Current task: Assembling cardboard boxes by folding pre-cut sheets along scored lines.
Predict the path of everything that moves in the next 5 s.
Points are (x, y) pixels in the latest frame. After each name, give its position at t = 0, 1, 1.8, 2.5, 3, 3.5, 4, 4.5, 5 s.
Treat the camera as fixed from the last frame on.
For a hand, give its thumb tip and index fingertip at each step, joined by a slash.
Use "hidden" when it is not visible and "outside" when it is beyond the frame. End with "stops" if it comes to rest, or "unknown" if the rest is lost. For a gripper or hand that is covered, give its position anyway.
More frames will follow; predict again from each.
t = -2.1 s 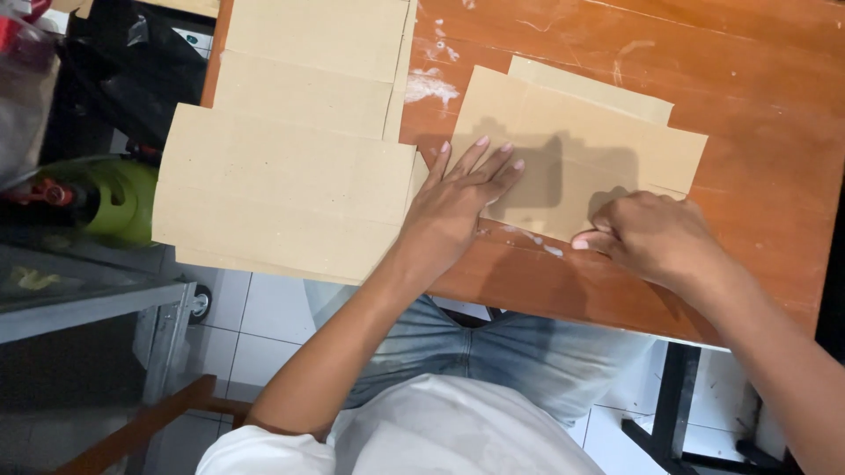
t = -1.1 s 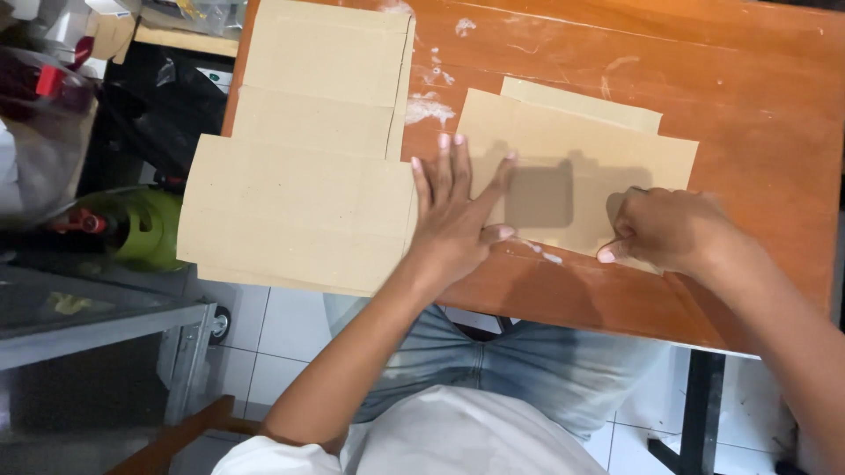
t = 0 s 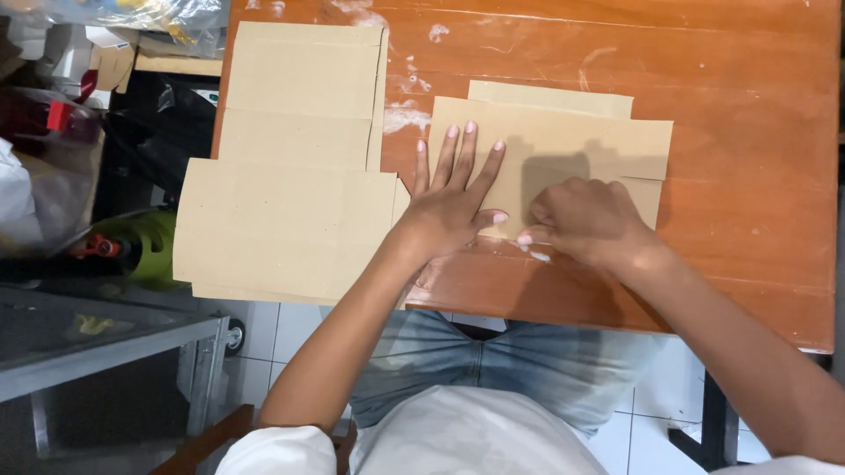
pre-cut brown cardboard box sheet: (548, 169) (549, 172) (533, 203) (533, 197) (532, 194) (531, 191) (524, 197) (523, 198) (521, 209)
left hand: (508, 211)/(501, 145) (521, 226)/(515, 153) (417, 119)/(434, 83) (490, 118)/(483, 47) (484, 83)/(474, 31) (471, 66)/(476, 41) (467, 59)/(468, 69) (488, 117)/(485, 65) (468, 89)/(476, 63)
right hand: (525, 240)/(562, 242) (563, 207)/(576, 106) (633, 302)/(591, 251) (555, 209)/(549, 180) (549, 94)/(569, 35) (540, 60)/(535, 33) (543, 71)/(535, 77) (544, 91)/(534, 82) (525, 73)/(514, 76)

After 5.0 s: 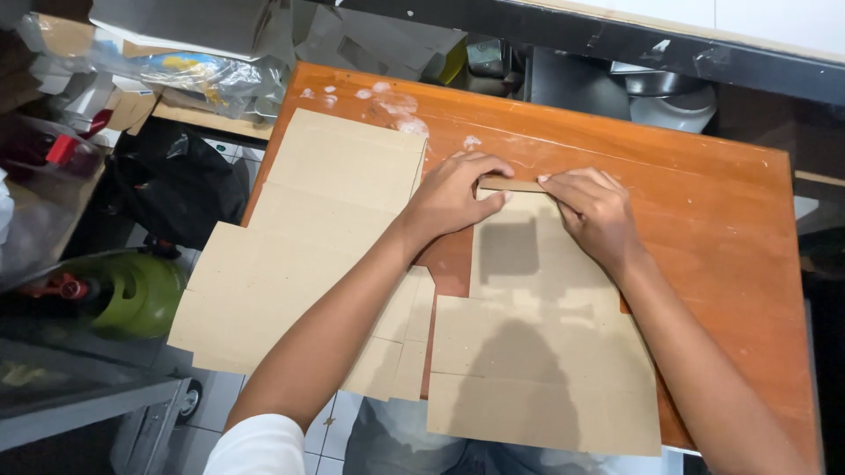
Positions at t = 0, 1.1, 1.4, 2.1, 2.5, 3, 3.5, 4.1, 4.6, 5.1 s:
pre-cut brown cardboard box sheet: (543, 310) (549, 314) (539, 317) (538, 319) (538, 320) (537, 322) (557, 325) (551, 328) (554, 326) (557, 324)
left hand: (505, 199)/(513, 178) (499, 192)/(498, 199) (499, 191)/(495, 200) (504, 191)/(499, 200) (501, 190)/(489, 204) (502, 190)/(492, 206) (510, 201)/(515, 207) (504, 212)/(505, 188) (512, 267)/(505, 214) (515, 271)/(499, 215)
right hand: (551, 190)/(541, 191) (511, 194)/(517, 194) (518, 201)/(523, 200) (545, 210)/(551, 209) (567, 208)/(574, 216) (587, 219)/(594, 216) (557, 214)/(557, 212) (527, 244)/(524, 210) (510, 240)/(517, 209) (517, 243)/(527, 202)

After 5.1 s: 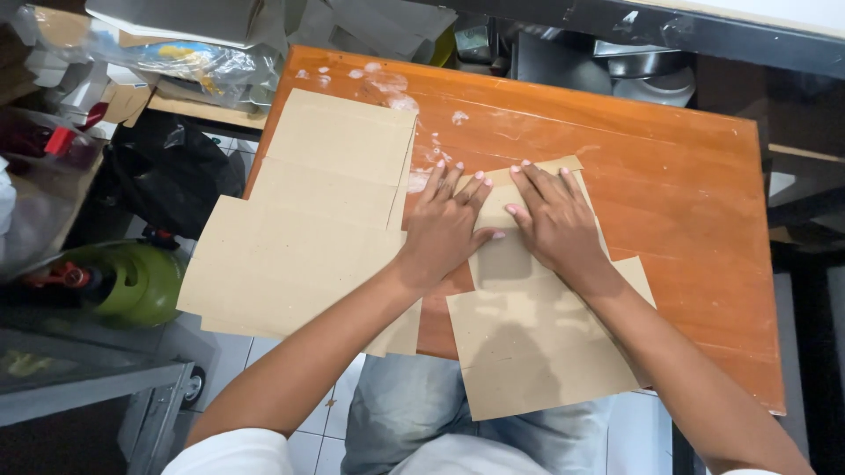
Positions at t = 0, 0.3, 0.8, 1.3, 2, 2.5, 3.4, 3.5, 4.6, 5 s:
pre-cut brown cardboard box sheet: (544, 282) (546, 282) (541, 283) (549, 269) (553, 279) (545, 278) (544, 282) (544, 281) (548, 282) (562, 287)
left hand: (505, 235)/(489, 184) (503, 236)/(488, 186) (505, 197)/(503, 172) (523, 305)/(517, 251) (519, 266)/(490, 294) (516, 235)/(518, 201) (516, 241)/(499, 197) (521, 241)/(500, 198) (494, 236)/(491, 202) (479, 232)/(486, 193)
right hand: (505, 207)/(515, 170) (545, 196)/(545, 167) (555, 197)/(546, 167) (545, 151)/(544, 147) (571, 270)/(534, 237) (542, 247)/(537, 208) (561, 228)/(563, 200) (573, 226)/(568, 202) (555, 279)/(565, 198) (561, 250)/(554, 200)

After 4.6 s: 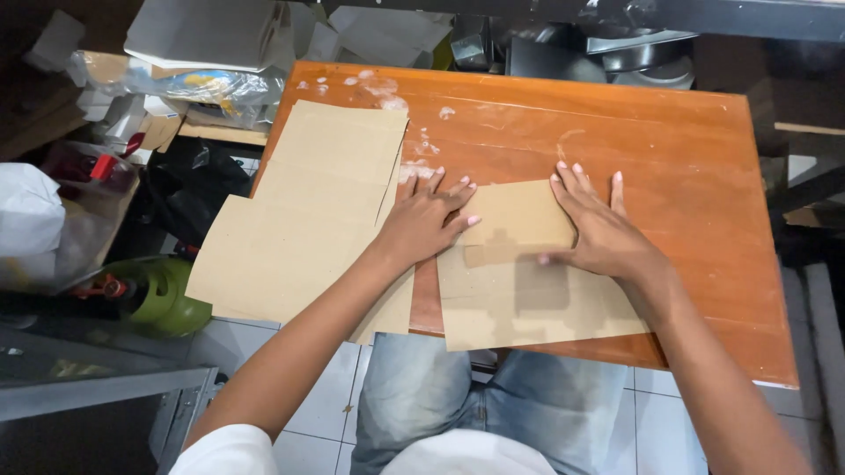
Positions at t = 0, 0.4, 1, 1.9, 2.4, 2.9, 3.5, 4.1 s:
pre-cut brown cardboard box sheet: (535, 261) (544, 262) (528, 230) (531, 227) (533, 232) (540, 229) (519, 214) (523, 206)
left hand: (477, 218)/(476, 188) (459, 213)/(465, 177) (502, 270)/(502, 231) (500, 312)/(499, 263) (432, 340)/(463, 312) (486, 333)/(494, 269) (474, 281)/(481, 263) (494, 266)/(492, 240)
right hand: (542, 259)/(547, 181) (540, 226)/(533, 181) (552, 159)/(547, 122) (585, 127)/(576, 110) (485, 356)/(491, 280) (488, 322)/(485, 299) (507, 320)/(517, 299) (520, 288)/(517, 279)

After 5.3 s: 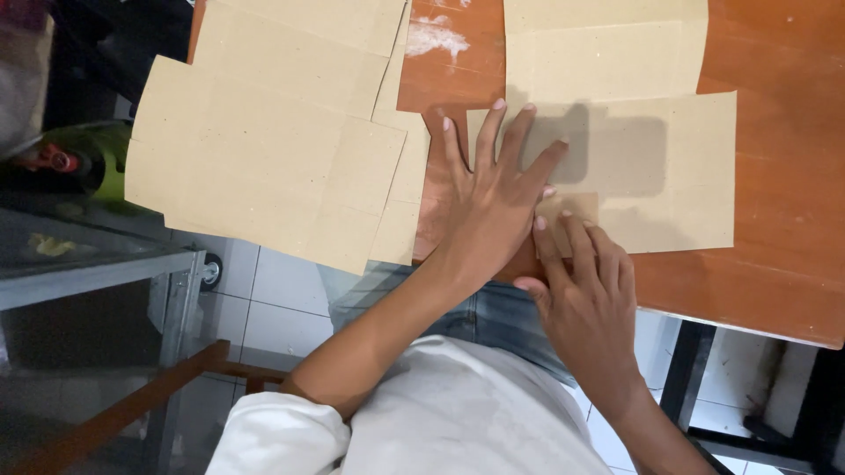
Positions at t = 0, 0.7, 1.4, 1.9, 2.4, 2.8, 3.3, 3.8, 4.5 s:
left hand: (552, 188)/(563, 149) (550, 214)/(566, 145) (564, 195)/(580, 142) (492, 138)/(500, 92) (504, 129)/(484, 102) (507, 128)/(486, 104) (555, 152)/(574, 94) (542, 140)/(561, 103) (550, 268)/(549, 204)
right hand: (510, 281)/(536, 225) (535, 302)/(541, 251) (531, 299)/(539, 255) (550, 238)/(546, 224) (527, 241)/(569, 162) (525, 245)/(564, 161) (524, 244)/(571, 183) (522, 247)/(519, 204) (546, 174)/(520, 136)

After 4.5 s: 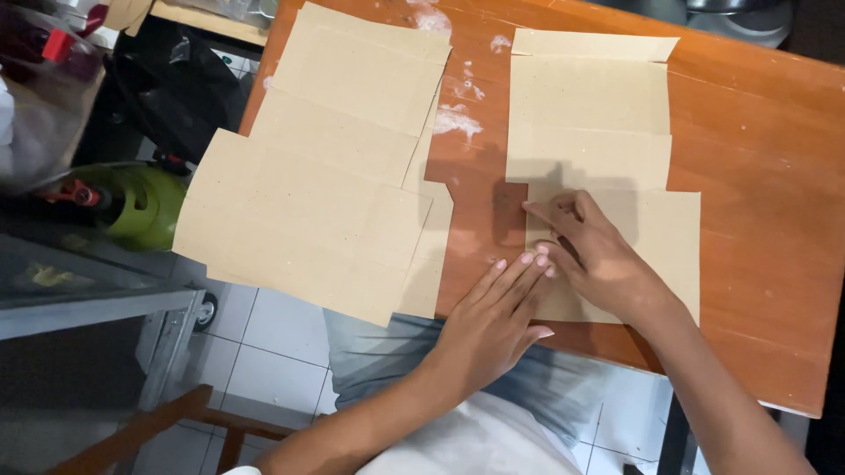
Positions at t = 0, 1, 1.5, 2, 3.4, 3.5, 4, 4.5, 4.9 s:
pre-cut brown cardboard box sheet: (594, 185) (589, 194) (595, 190) (593, 190) (600, 197) (599, 203) (602, 206) (594, 204) (595, 211)
left hand: (553, 327)/(553, 268) (542, 203)/(551, 165) (556, 193)/(562, 134) (562, 195)/(562, 131) (518, 162)/(515, 123) (540, 163)/(527, 112) (543, 177)/(545, 136) (526, 175)/(533, 165) (546, 146)/(560, 94)
right hand: (549, 242)/(527, 208) (520, 261)/(532, 245) (508, 303)/(528, 252) (505, 278)/(526, 229) (540, 212)/(572, 156) (537, 210)/(570, 159) (534, 213)/(548, 161) (533, 219)/(538, 169) (523, 224)/(516, 198)

